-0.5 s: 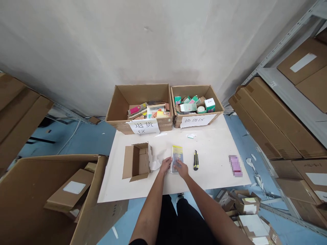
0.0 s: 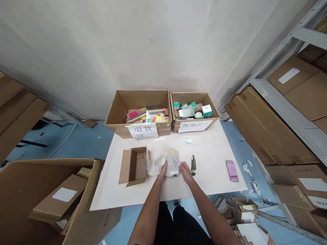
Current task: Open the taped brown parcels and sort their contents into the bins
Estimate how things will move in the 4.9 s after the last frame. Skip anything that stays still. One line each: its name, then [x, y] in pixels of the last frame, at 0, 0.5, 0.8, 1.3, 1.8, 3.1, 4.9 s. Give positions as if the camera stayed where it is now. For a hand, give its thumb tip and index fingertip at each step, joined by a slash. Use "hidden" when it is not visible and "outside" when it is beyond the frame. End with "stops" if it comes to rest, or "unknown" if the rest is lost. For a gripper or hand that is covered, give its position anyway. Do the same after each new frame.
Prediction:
blue and yellow book: [174, 163] [174, 159] [175, 157] [172, 140] [177, 133] [168, 126] [133, 115]
translucent plastic wrap: [165, 161] [179, 165] [178, 180] [178, 180] [178, 180] [178, 180] [177, 167]
right hand: [181, 164]/[179, 165] [195, 164]/[198, 159] [183, 163]/[184, 157] [195, 160]/[191, 150] [204, 163]/[200, 145] [193, 153]/[192, 137] [183, 180]/[182, 173]

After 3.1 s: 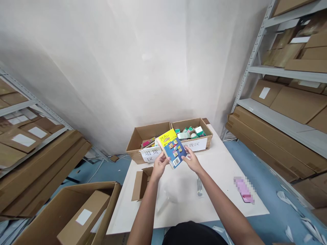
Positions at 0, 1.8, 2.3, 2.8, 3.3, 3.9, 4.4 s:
small open cardboard box: [143, 184] [143, 184] [143, 184] [145, 184] [153, 187] [157, 175] [209, 162]
blue and yellow book: [173, 148] [146, 143] stops
translucent plastic wrap: [179, 191] [181, 184] [182, 174] [139, 171] [138, 186] [147, 171] [215, 166]
left hand: [170, 158]/[170, 149] [177, 206]/[174, 200] [185, 194]/[187, 187] [141, 186]/[145, 183] [147, 210]/[148, 202] [152, 192]/[155, 193] [202, 183]/[204, 181]
right hand: [180, 159]/[180, 148] [191, 202]/[190, 195] [185, 183]/[184, 186] [152, 177]/[155, 174] [145, 196]/[144, 195] [164, 194]/[162, 188] [217, 187]/[215, 184]

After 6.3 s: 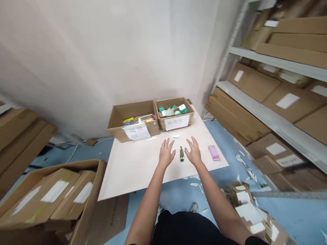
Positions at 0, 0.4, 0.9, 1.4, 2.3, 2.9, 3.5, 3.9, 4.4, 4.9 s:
taped brown parcel with white labels: [42, 197] [42, 197] [42, 197] [42, 197] [36, 210] [23, 199] [130, 157] [147, 156] [151, 153] [152, 150]
left hand: [174, 150]/[174, 141] [122, 161]/[119, 152] [83, 190]/[75, 184] [50, 216]/[40, 212] [35, 238]/[23, 236] [15, 223]/outside [120, 174]/[114, 169] [138, 176]/[132, 166] [145, 147]/[142, 140] [151, 152]/[145, 142]
right hand: [186, 148]/[186, 140] [136, 154]/[134, 146] [99, 170]/[92, 164] [63, 188]/[52, 183] [65, 192]/[58, 186] [57, 184]/[49, 174] [145, 162]/[146, 152] [162, 165]/[164, 155] [165, 147]/[170, 147] [165, 150]/[170, 152]

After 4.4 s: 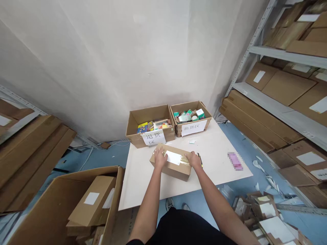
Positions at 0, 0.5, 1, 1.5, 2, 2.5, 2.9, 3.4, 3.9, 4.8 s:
black and yellow utility knife: [200, 160] [200, 160] [200, 160] [201, 160] [197, 152] [170, 143] [169, 145] [169, 146] [168, 144] [188, 173]
left hand: [166, 155]/[162, 147] [172, 160]/[164, 148] [166, 151]/[161, 146] [168, 151]/[164, 146] [168, 151]/[164, 147] [168, 153]/[164, 147] [167, 153]/[165, 146] [172, 158]/[168, 147] [173, 164]/[168, 148] [170, 168]/[166, 147]
right hand: [187, 155]/[191, 155] [186, 158]/[191, 160] [183, 163]/[185, 164] [202, 159]/[202, 157] [197, 156]/[197, 155] [172, 146]/[169, 141] [171, 149]/[171, 143] [171, 151]/[171, 145] [169, 148]/[168, 142] [193, 178]/[187, 173]

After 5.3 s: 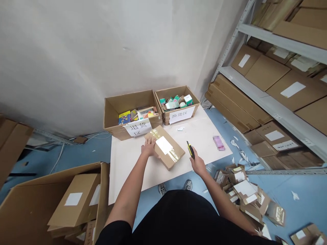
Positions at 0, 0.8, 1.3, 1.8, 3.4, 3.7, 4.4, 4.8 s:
taped brown parcel with white labels: [165, 147] [154, 145] [154, 145] [154, 145] [155, 146] [157, 147] [160, 146] [156, 150]
black and yellow utility knife: [191, 150] [178, 134] [179, 146] [180, 144] [181, 148] [179, 144] [173, 135] [163, 132]
left hand: [159, 158]/[155, 139] [165, 149]/[159, 141] [164, 148]/[161, 140] [166, 148]/[161, 140] [165, 149]/[163, 140] [146, 143]/[144, 138] [151, 151]/[146, 146] [164, 160]/[160, 157]
right hand: [191, 158]/[192, 149] [175, 136]/[176, 137] [177, 140]/[178, 144] [175, 139]/[178, 144] [179, 149]/[181, 152] unknown

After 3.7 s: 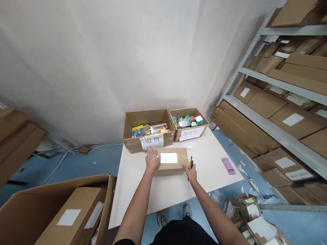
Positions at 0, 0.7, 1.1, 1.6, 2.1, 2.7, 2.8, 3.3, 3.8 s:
taped brown parcel with white labels: [170, 161] [172, 160] [169, 165] [171, 168] [174, 166] stops
black and yellow utility knife: [191, 160] [185, 151] [177, 147] [186, 154] [194, 153] [194, 155] [194, 156] [197, 162] [199, 164]
left hand: [160, 156]/[157, 151] [164, 165]/[159, 159] [176, 175]/[172, 173] [180, 176]/[169, 163] [184, 169]/[174, 162] [183, 169]/[174, 161] [184, 169]/[174, 161] [183, 170]/[173, 162] [170, 170]/[159, 169]

